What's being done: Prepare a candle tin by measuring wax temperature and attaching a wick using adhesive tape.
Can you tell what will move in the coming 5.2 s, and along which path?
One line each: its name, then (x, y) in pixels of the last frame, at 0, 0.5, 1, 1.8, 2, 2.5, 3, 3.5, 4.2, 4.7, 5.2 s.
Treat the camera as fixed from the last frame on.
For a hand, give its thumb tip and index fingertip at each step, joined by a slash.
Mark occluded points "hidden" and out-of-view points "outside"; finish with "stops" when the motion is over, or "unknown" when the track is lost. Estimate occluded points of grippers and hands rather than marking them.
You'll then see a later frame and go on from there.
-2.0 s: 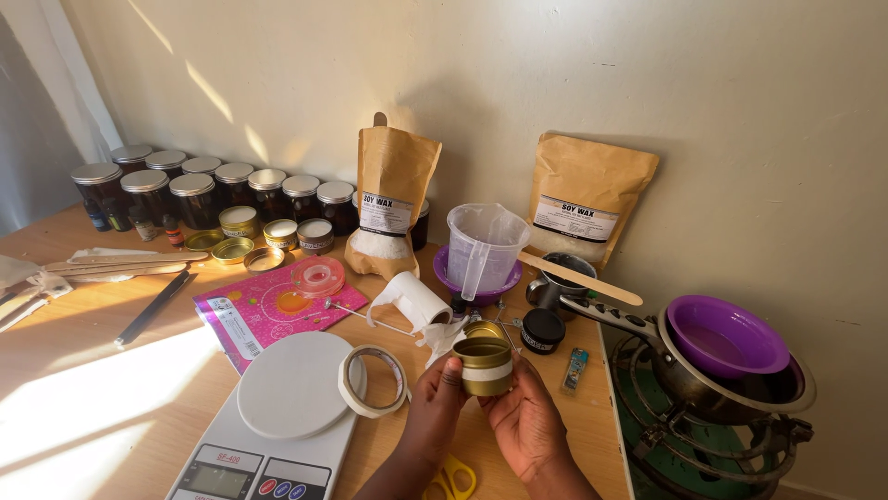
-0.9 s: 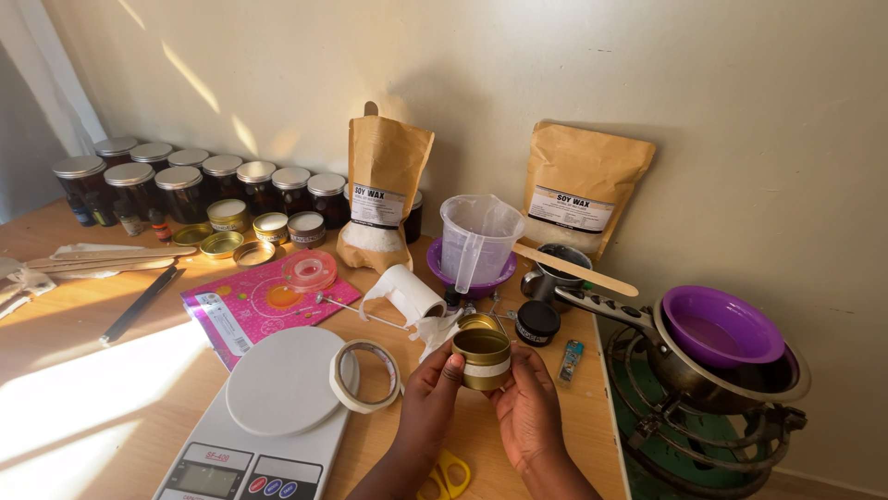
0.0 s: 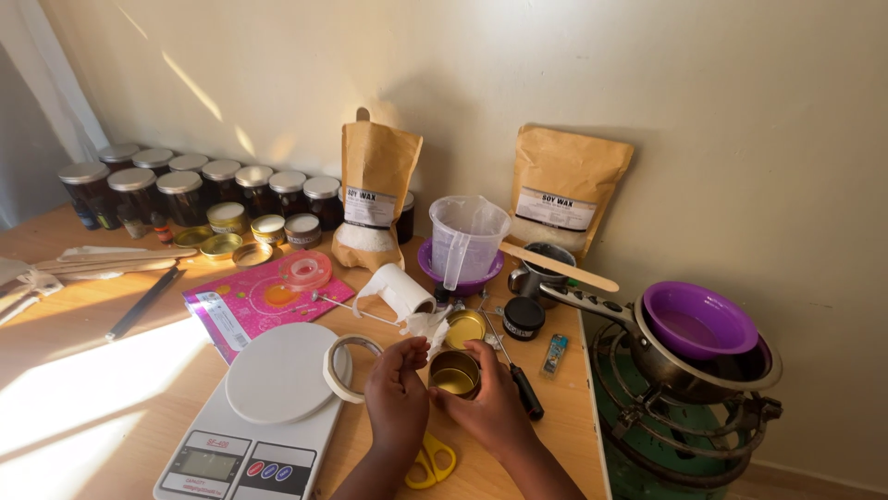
left hand: (403, 379)/(422, 343) (558, 398)/(565, 365) (687, 409)/(668, 387) (646, 415)/(645, 394) (653, 411)/(648, 392) (658, 402)/(652, 395) (666, 402)/(669, 403) (667, 403)/(672, 406) (668, 404)/(676, 406) (668, 408)/(674, 410) (659, 416)/(648, 399)
right hand: (436, 394)/(464, 344) (587, 354)/(581, 354) (678, 407)/(673, 408) (676, 431)/(671, 429) (670, 472)/(651, 456) (670, 461)/(678, 458) (682, 441)/(689, 468) (679, 448)/(696, 450) (684, 450)/(696, 472) (728, 470)/(733, 470) outside

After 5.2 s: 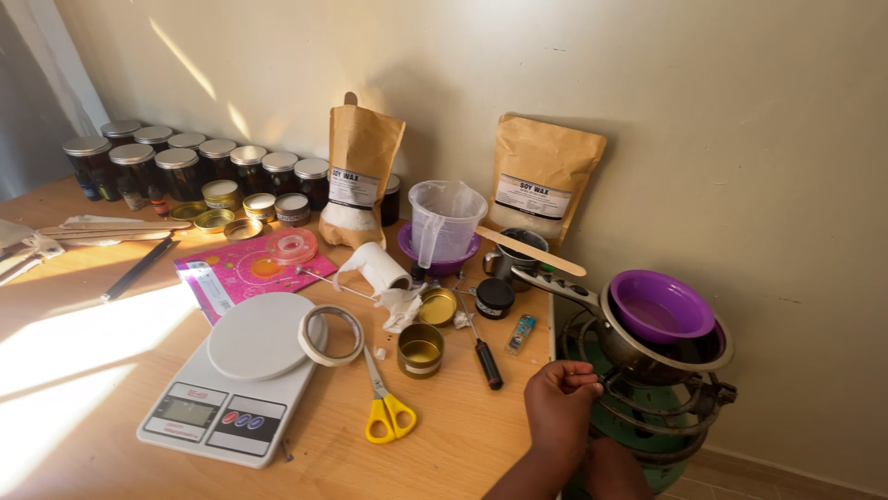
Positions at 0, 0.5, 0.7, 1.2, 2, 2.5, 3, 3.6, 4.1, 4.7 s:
crumpled white tissue: (400, 306) (400, 306) (400, 306) (398, 296) (413, 302) (449, 319) (429, 324) (456, 326) (442, 319) (459, 317)
left hand: (599, 387)/(591, 371) (415, 299)/(441, 340) (393, 321)/(413, 354) (401, 299)/(403, 321) (378, 307)/(383, 292) (427, 328)/(437, 324) (401, 312)/(417, 322) (447, 327)/(455, 311) (424, 312)/(433, 305) (423, 319)/(446, 291)
right hand: (597, 490)/(602, 492) (510, 315)/(498, 355) (462, 305)/(449, 336) (443, 329)/(447, 333) (495, 330)/(456, 308) (440, 332)/(451, 296) (410, 353)/(400, 318) (441, 343)/(464, 329) (442, 334)/(475, 300) (434, 335)/(443, 315)

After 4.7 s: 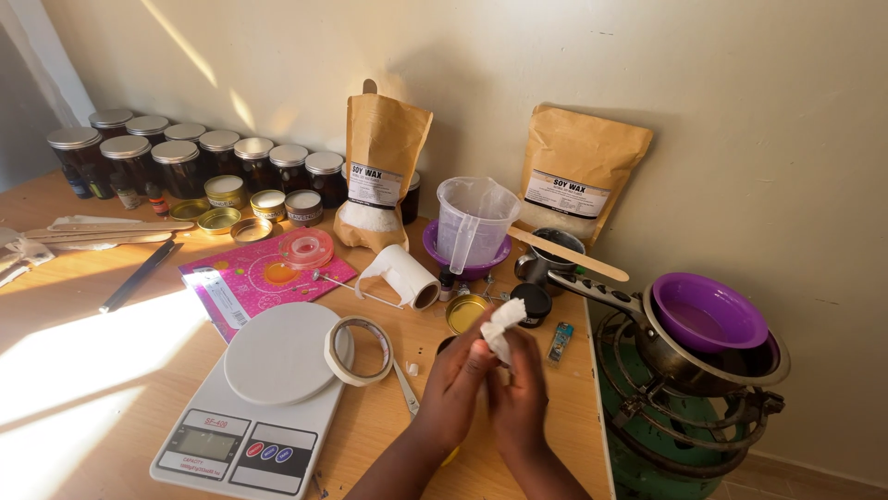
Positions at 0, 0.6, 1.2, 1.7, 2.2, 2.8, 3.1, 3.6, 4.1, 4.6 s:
crumpled white tissue: (499, 329) (478, 343) (422, 325) (407, 330) stops
black marker pen: (136, 276) (136, 276) (136, 276) (136, 276) (136, 276) (149, 262) (143, 242) (265, 175) (483, 371) (526, 367)
left hand: (484, 343)/(499, 306) (478, 335)/(468, 352) (433, 319)/(394, 281) (479, 334)/(484, 344) (365, 266)/(384, 290) (152, 287)/(128, 278) (140, 278)/(129, 264) (274, 209)/(279, 194) (494, 386)/(473, 334) (495, 387)/(498, 354)
right hand: (482, 353)/(491, 331) (492, 357)/(481, 346) (484, 351)/(472, 335) (470, 355)/(491, 315) (488, 355)/(496, 321) (461, 357)/(465, 319) (460, 357)/(463, 322) (462, 358)/(476, 316) (492, 366)/(498, 333) (538, 357)/(510, 361)

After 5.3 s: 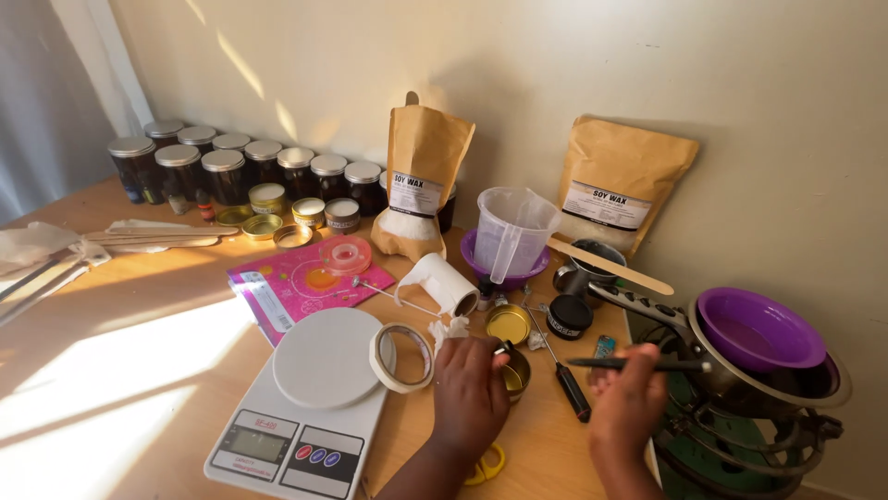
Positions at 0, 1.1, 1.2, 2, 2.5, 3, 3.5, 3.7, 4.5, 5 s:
gold candle tin with white tape strip: (513, 374) (510, 362) (509, 363) (530, 363) (517, 356) (504, 352) (492, 341) (489, 336) (498, 328) (497, 329)
black marker pen: (635, 364) (535, 374) (532, 377) (574, 339) (550, 357) (593, 348) (594, 342) (595, 339) (540, 345) (554, 339)
left hand: (500, 354)/(501, 351) (476, 337)/(481, 326) (478, 338)/(483, 328) (532, 399)/(531, 331) (522, 375)/(516, 326) (515, 363)/(509, 332) (499, 352)/(496, 322) (502, 350)/(488, 318) (498, 352)/(469, 290) (514, 356)/(490, 298)
right hand: (646, 349)/(613, 366) (494, 374)/(520, 336) (496, 373)/(516, 337) (546, 346)/(560, 316) (514, 370)/(536, 321) (575, 343)/(580, 327) (595, 315)/(605, 334) (562, 307)/(552, 293) (495, 347)/(517, 297) (523, 330)/(502, 309)

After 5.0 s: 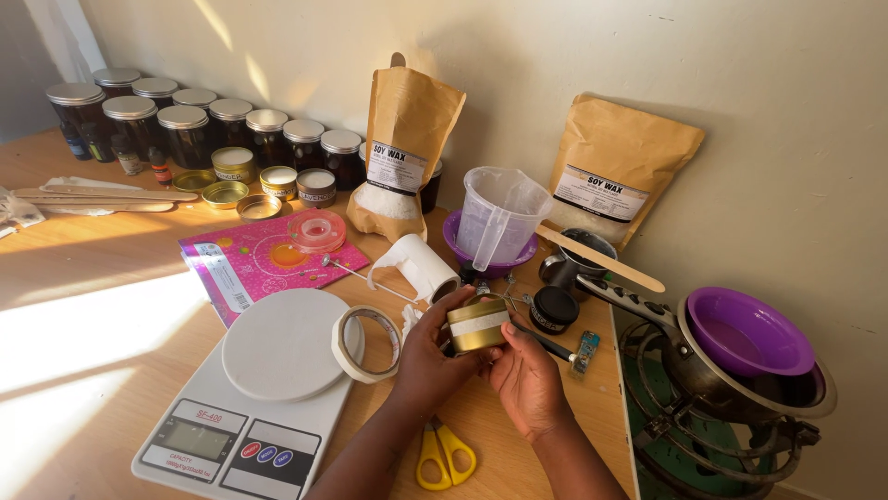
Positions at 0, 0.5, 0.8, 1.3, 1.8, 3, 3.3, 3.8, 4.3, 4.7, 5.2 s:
gold candle tin with white tape strip: (479, 325) (470, 331) (470, 336) stops
black marker pen: (541, 342) (608, 339) (559, 346) (557, 347) (554, 353) stops
left hand: (495, 354)/(472, 289) (473, 345)/(475, 309) (479, 348)/(466, 292) (479, 356)/(476, 306) (476, 349)/(478, 315) (473, 346)/(475, 308) stops
right hand: (507, 326)/(485, 302) (568, 308)/(539, 308) (505, 326)/(492, 332) (499, 330)/(500, 338) (490, 336)/(495, 344) (487, 334)/(492, 343) (486, 333)/(492, 343) (486, 336)/(492, 347) (485, 336)/(490, 348) (486, 336)/(491, 344) (488, 335)/(493, 340)

